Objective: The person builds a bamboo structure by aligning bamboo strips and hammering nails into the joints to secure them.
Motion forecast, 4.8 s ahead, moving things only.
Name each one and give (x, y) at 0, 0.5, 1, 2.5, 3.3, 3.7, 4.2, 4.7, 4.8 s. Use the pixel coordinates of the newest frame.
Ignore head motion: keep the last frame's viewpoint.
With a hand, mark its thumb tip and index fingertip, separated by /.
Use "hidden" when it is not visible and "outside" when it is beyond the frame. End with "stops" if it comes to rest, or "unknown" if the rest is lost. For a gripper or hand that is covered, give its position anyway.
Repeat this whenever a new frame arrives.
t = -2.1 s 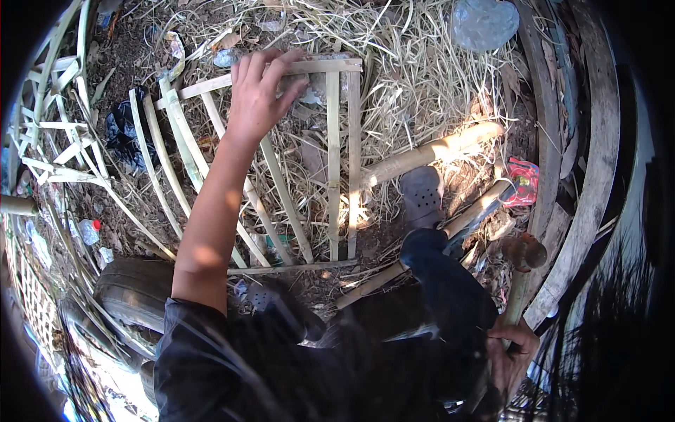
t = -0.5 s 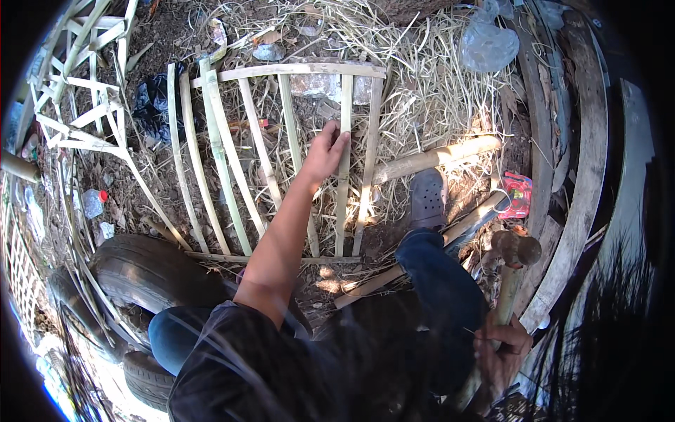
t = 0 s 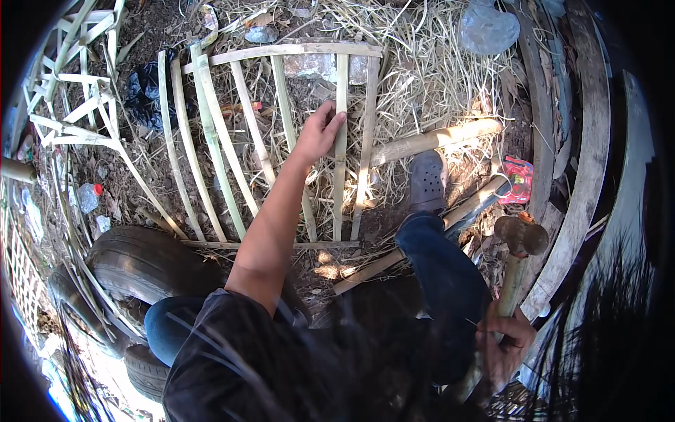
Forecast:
hammer with bamboo handle: (512, 281) (510, 289) (525, 254) (496, 280) (457, 276) (457, 255) (509, 151) (505, 103) (506, 99)
small metal nail: hidden (474, 319) (499, 251) (483, 253) (418, 286) (415, 229) (335, 49) stops
left hand: (343, 115)/(341, 115) (340, 114)/(333, 103) (299, 153)/(286, 102) (225, 237)/(206, 196) (411, 295)/(422, 290) (403, 232)/(414, 221) (337, 55)/(335, 50) stops
right hand: (475, 328)/(480, 324) (477, 329)/(485, 318) (503, 259)/(503, 248) (486, 261)/(483, 243) (420, 292)/(420, 286) (426, 285)/(443, 236) (488, 224)/(522, 142) (491, 174)/(517, 95) (492, 169)/(516, 89)

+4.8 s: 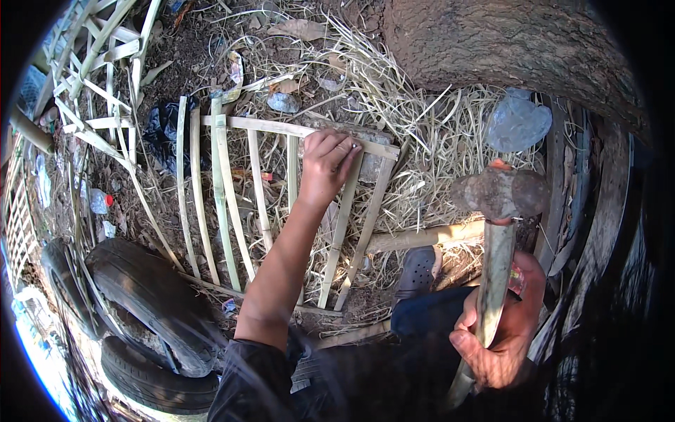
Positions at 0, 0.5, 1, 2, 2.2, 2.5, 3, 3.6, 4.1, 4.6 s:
hammer with bamboo handle: (496, 264) (459, 215) (422, 177) (422, 172) (425, 178) (415, 173) (417, 171) (422, 167) stops
left hand: (355, 150)/(352, 141) (357, 151)/(356, 142) (360, 155)/(360, 143) (362, 156)/(360, 144) (363, 155)/(361, 144) (360, 153)/(361, 142) (361, 154)/(362, 146) (362, 151)/(363, 141) (357, 151)/(354, 128) (347, 142)/(319, 110)
right hand: (451, 332)/(513, 250) (462, 260)/(455, 222) (415, 193)/(416, 170) (420, 184)/(416, 168) (418, 187)/(414, 170) (418, 185)/(414, 175) (418, 177)/(415, 169) (422, 172)/(419, 167) (422, 170)/(417, 166) (420, 176)/(420, 169)

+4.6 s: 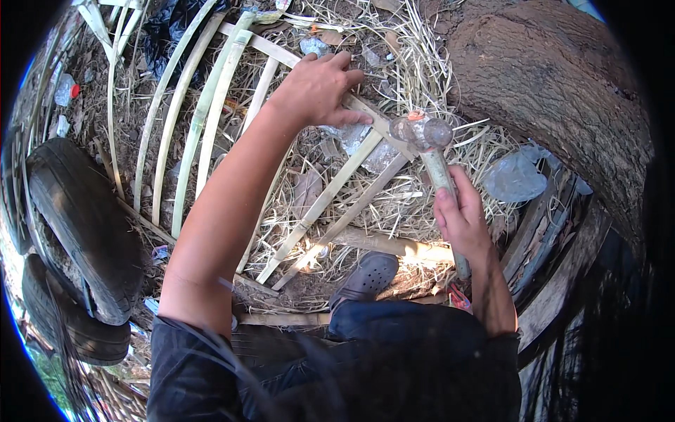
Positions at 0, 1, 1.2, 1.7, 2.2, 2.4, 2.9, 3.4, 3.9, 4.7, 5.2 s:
hammer with bamboo handle: (441, 179) (438, 170) (430, 161) (424, 147) (418, 149) (418, 150) (432, 157) (429, 186) stops
left hand: (369, 121)/(352, 77) (334, 167)/(327, 155) (328, 174)/(328, 159) (339, 176)/(336, 161) (340, 176)/(338, 162) (341, 177)/(339, 161) (346, 178)/(341, 165) stops
right hand: (437, 189)/(433, 181) (423, 181)/(428, 164) (414, 171)/(423, 152) (411, 150)/(426, 131) (406, 153)/(419, 134) (408, 155)/(421, 136) (421, 165)/(430, 149) (422, 199)/(426, 179) stops

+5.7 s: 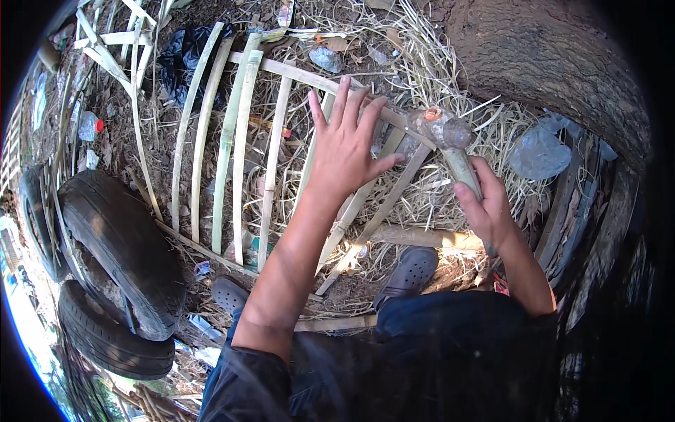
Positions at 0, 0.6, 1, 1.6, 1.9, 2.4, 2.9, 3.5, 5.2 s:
hammer with bamboo handle: (462, 174) (459, 170) (455, 171) (458, 174) (453, 171) (444, 199) (432, 195) (439, 197) (458, 183)
left hand: (401, 154)/(377, 103) (406, 154)/(390, 96) (406, 154)/(391, 96) (406, 153)/(392, 94) (405, 151)/(393, 95) (392, 133)/(389, 96) (395, 137)/(386, 94) (376, 121)/(388, 95) (393, 141)/(387, 99)
right hand: (457, 185)/(458, 162) (452, 183)/(453, 162) (450, 183)/(450, 163) (453, 185)/(452, 168) (451, 186)/(455, 164) (438, 214)/(448, 183) (434, 209)/(442, 179) (440, 199)/(446, 172) (453, 193)/(459, 167)

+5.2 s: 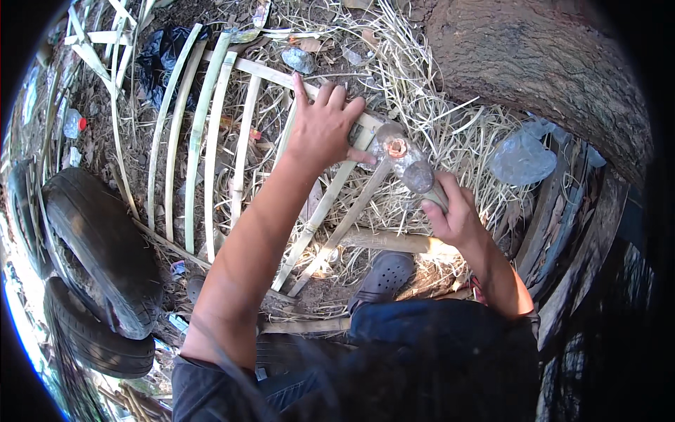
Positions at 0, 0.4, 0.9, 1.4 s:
hammer with bamboo handle: (428, 188) (399, 186) stops
left hand: (364, 143)/(358, 101) (355, 137)/(357, 103) (346, 127)/(352, 102) (340, 129)/(351, 99)
right hand: (423, 198)/(429, 171) (403, 207)/(412, 180) (400, 201)/(411, 178) (403, 196)/(412, 173)

